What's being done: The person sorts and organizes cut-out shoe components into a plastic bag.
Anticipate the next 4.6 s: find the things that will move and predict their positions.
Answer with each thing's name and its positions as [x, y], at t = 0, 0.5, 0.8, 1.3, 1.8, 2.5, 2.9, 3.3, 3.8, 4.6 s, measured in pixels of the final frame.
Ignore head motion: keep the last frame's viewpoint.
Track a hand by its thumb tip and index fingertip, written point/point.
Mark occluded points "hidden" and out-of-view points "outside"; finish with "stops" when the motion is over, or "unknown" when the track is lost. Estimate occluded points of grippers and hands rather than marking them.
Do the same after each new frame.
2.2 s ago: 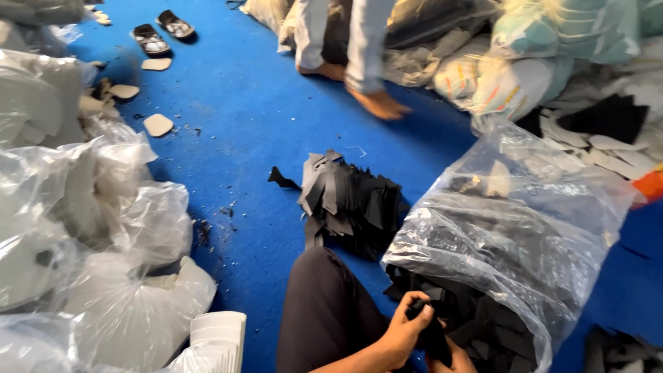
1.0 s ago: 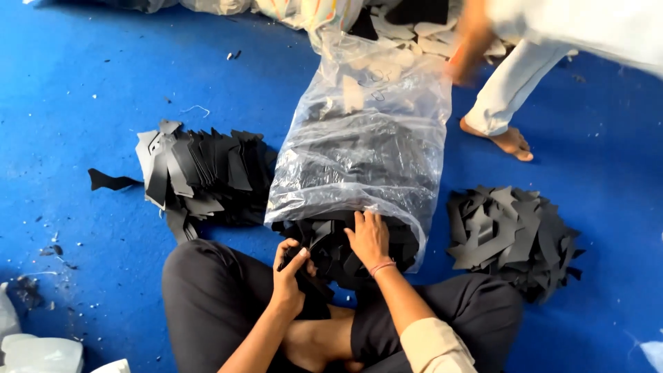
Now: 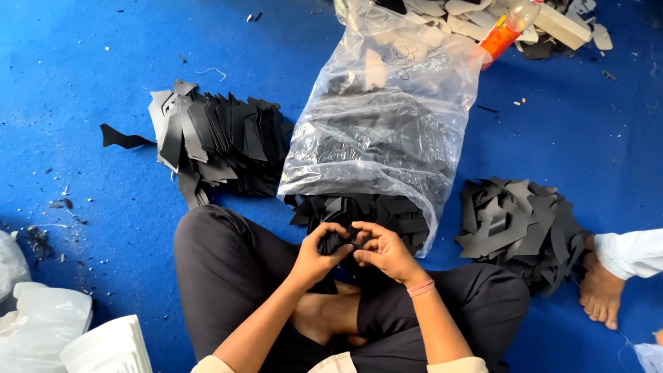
stack of black cut-out pieces: [331, 246] [328, 242] [315, 236] [320, 239] [305, 241] [302, 239] [317, 236] [315, 236] [279, 228] [319, 241]
black cut-out strip: [362, 240] [357, 239] [354, 242] [368, 229] [464, 204] hidden hidden hidden hidden hidden
black cut-out strip: hidden hidden hidden hidden hidden [358, 215] [358, 254] [334, 218] hidden hidden
black cut-out strip: hidden hidden hidden hidden hidden hidden hidden hidden [341, 203] [344, 220]
left hand: [350, 250]/[344, 235] [344, 246]/[339, 231] [331, 235]/[319, 217] [323, 242]/[327, 213] [317, 226]/[310, 218] [312, 224]/[304, 215] [327, 224]/[324, 217] [327, 234]/[324, 219] [287, 218]/[281, 215] [328, 234]/[325, 216]
right hand: [358, 256]/[354, 227] [350, 248]/[346, 233] [347, 253]/[352, 237] [378, 231]/[383, 210] [448, 204]/[458, 203] [371, 216]/[372, 210] [369, 242]/[368, 236] [331, 227]/[336, 211] [337, 222]/[337, 222] [341, 252]/[345, 224]

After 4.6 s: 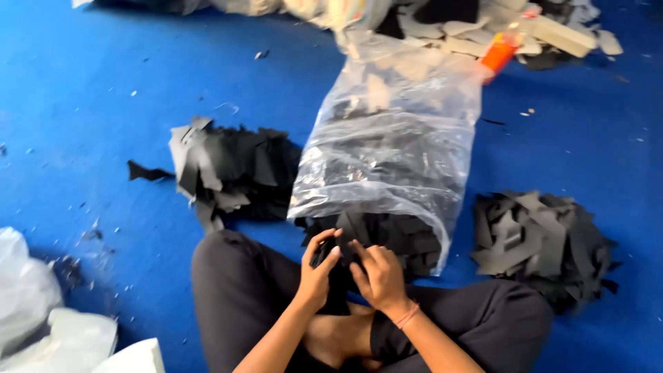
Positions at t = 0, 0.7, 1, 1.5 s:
black cut-out strip: [350, 236] [355, 254] [359, 253] [353, 259]
left hand: [336, 251]/[332, 234] [343, 254]/[340, 239] [355, 264]/[351, 243] [348, 258]/[339, 254]
right hand: [349, 269]/[351, 241] [362, 268]/[368, 272] [358, 272]/[362, 274] [358, 270]/[364, 262]

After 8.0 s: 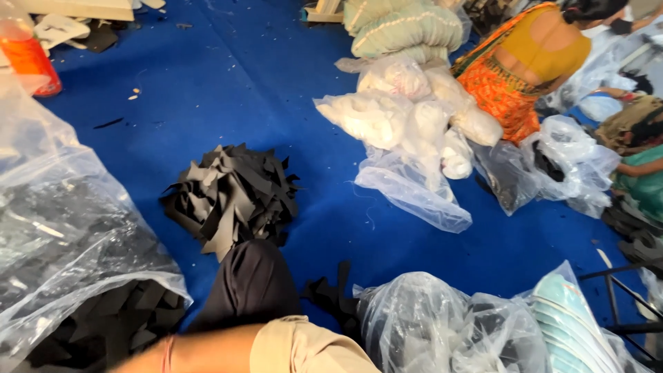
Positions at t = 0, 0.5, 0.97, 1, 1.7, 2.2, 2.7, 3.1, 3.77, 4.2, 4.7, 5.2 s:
black cut-out strip: hidden hidden hidden hidden hidden [147, 346] outside [152, 338] hidden hidden hidden hidden
black cut-out strip: hidden hidden hidden hidden hidden hidden hidden hidden hidden [129, 320] outside [166, 362]
right hand: outside [96, 359]/[100, 358] [132, 304]/[122, 302] [137, 298]/[122, 296] [174, 277]/[148, 264] [147, 319]/[131, 330] outside [119, 334]/[104, 312] [149, 263]/[153, 260] [140, 324]/[130, 316] outside/[162, 363] [179, 353]/[175, 362]

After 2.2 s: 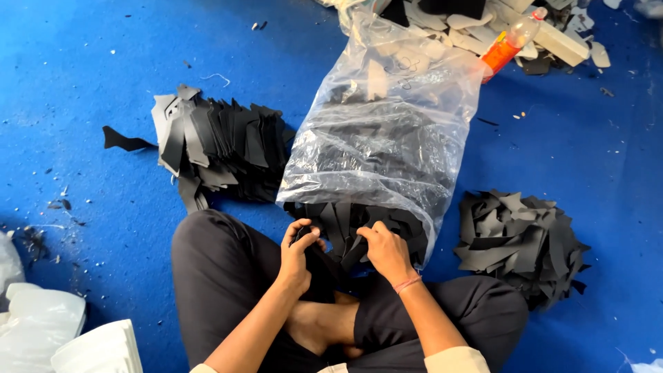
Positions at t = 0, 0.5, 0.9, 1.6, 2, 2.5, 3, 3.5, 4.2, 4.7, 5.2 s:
stack of black cut-out pieces: [309, 247] [308, 243] [309, 243] [303, 240] [297, 241] [309, 241] [325, 247] [322, 251] [322, 253] stops
black cut-out strip: [355, 252] [336, 269] [372, 254] hidden hidden hidden hidden hidden hidden hidden hidden
black cut-out strip: hidden hidden hidden hidden [363, 228] [350, 269] [352, 272] hidden hidden hidden hidden
black cut-out strip: hidden hidden hidden hidden hidden hidden hidden hidden [346, 249] [347, 248] [493, 204]
left hand: [316, 232]/[309, 222] [324, 241]/[314, 226] [323, 239]/[315, 224] [314, 231]/[305, 220] [307, 229]/[298, 219] [320, 233]/[314, 216] [337, 249]/[333, 229] [335, 250]/[335, 234] [338, 256]/[335, 239] [336, 256]/[337, 237] [328, 250]/[332, 227]
right hand: [371, 239]/[359, 235] [339, 265]/[333, 259] [365, 232]/[370, 214] [411, 215]/[412, 215] [365, 237]/[365, 227] [353, 274]/[358, 272] [360, 276]/[356, 278] [397, 224]/[405, 204] [343, 272]/[337, 254] [343, 260]/[344, 249] [493, 206]/[503, 198]

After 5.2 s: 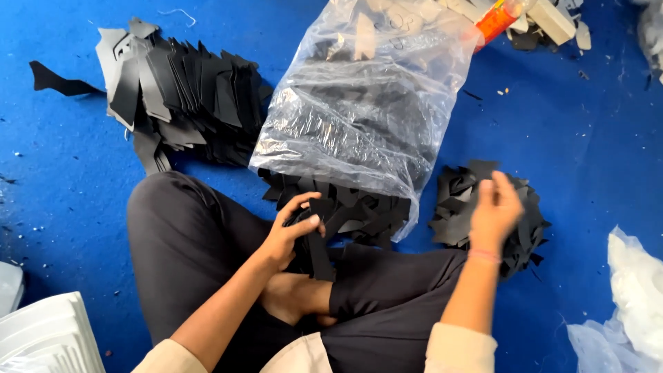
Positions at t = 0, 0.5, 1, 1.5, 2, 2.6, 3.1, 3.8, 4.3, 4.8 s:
stack of black cut-out pieces: [306, 228] [300, 226] [317, 224] [293, 214] [278, 219] [296, 216] [306, 220] [311, 220] [306, 220] [299, 220]
black cut-out strip: hidden [329, 224] [492, 181] hidden hidden hidden hidden hidden hidden hidden
black cut-out strip: hidden hidden hidden hidden [323, 203] [351, 193] [348, 231] [331, 236] hidden hidden
left hand: [315, 222]/[319, 198] [307, 208]/[310, 203] [334, 225]/[329, 212] [308, 201]/[297, 195] [277, 191]/[277, 187] [303, 206]/[300, 192] [320, 227]/[320, 206] [316, 227]/[321, 206] [313, 216]/[308, 207] [316, 215]/[305, 202]
right hand: [480, 183]/[490, 176] [330, 230]/[340, 206] [487, 185]/[512, 175] [343, 230]/[340, 220] [353, 206]/[362, 202] [380, 209]/[385, 181] [344, 212]/[344, 196] [320, 220]/[327, 203] [321, 215]/[332, 206] [311, 232]/[322, 213]

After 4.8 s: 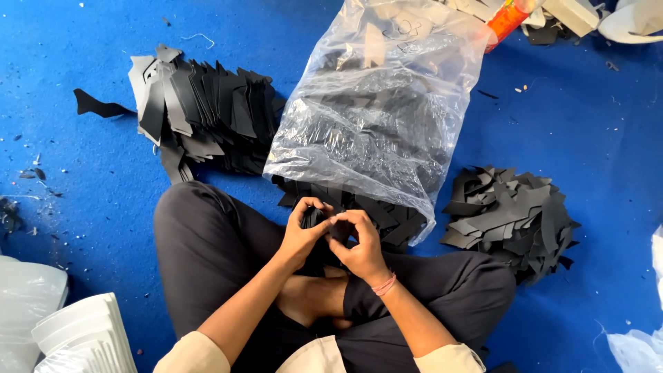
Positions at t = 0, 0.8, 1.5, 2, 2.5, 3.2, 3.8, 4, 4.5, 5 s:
stack of black cut-out pieces: [316, 226] [332, 232] [306, 214] [307, 217] [326, 227] [296, 207] [295, 211] [289, 217] [299, 217] [320, 228]
black cut-out strip: [340, 234] [453, 192] hidden hidden hidden hidden hidden hidden hidden hidden
black cut-out strip: hidden hidden hidden [356, 201] [349, 229] [446, 186] hidden hidden hidden hidden
black cut-out strip: hidden hidden hidden hidden hidden hidden [334, 208] [334, 217] [343, 221] [352, 229]
left hand: [333, 221]/[322, 209] [333, 228]/[342, 202] [321, 205]/[315, 189] [326, 212]/[321, 196] [346, 239]/[340, 213] [310, 212]/[293, 179] [307, 203]/[300, 184] [298, 201]/[298, 191] [311, 203]/[308, 196] [338, 227]/[340, 212]
right hand: [328, 238]/[338, 219] [436, 184]/[466, 171] [361, 240]/[365, 218] [359, 220]/[364, 200] [343, 250]/[339, 228] [468, 196]/[466, 193] [353, 234]/[356, 216] [355, 242]/[360, 226] [360, 226]/[357, 209] [369, 217]/[362, 211]

